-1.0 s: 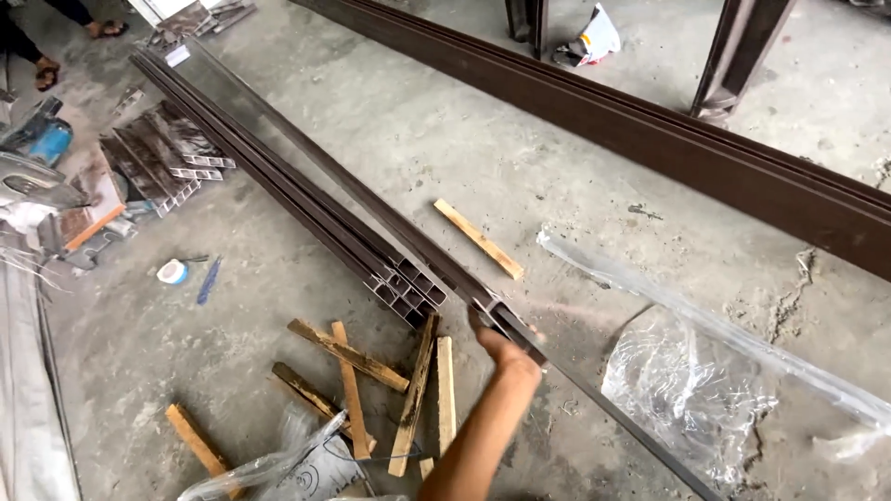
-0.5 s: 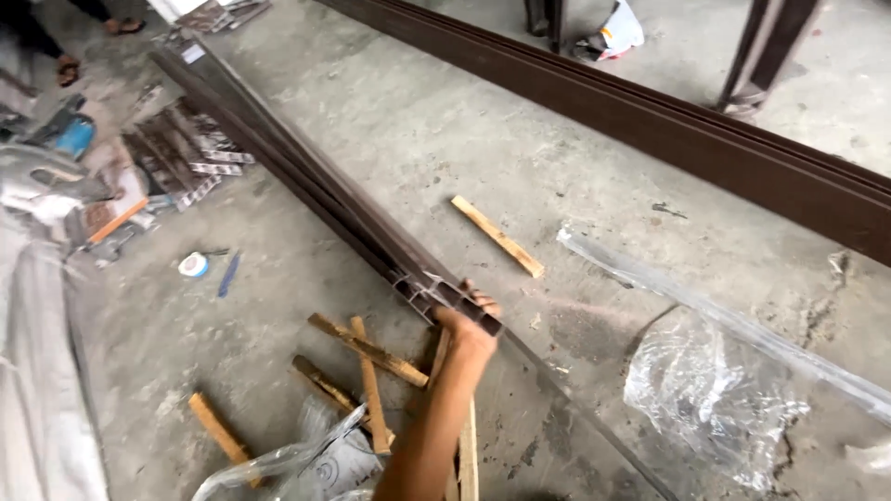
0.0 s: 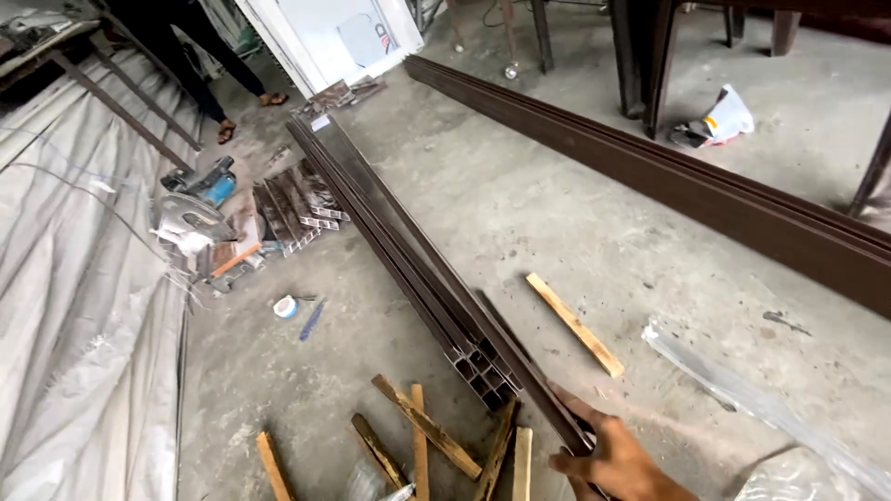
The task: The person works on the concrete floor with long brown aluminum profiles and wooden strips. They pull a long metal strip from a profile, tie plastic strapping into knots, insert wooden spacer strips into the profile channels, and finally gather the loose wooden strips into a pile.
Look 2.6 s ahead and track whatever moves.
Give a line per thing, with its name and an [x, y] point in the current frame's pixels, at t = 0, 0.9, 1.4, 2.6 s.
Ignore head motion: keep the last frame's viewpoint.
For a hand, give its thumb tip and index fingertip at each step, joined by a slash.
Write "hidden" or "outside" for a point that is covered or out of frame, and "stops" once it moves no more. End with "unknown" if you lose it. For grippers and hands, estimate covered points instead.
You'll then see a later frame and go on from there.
long brown aluminum profile: [439, 278] [426, 240] [419, 236] [510, 334]
light wooden strip: [575, 324] [575, 324] [575, 324] outside
bunch of wooden strips: [439, 445] [439, 445] [439, 445] [462, 491]
right hand: [558, 441]/[569, 391] [483, 319]/[487, 276] [504, 338]/[504, 304] [499, 466]/[507, 446]

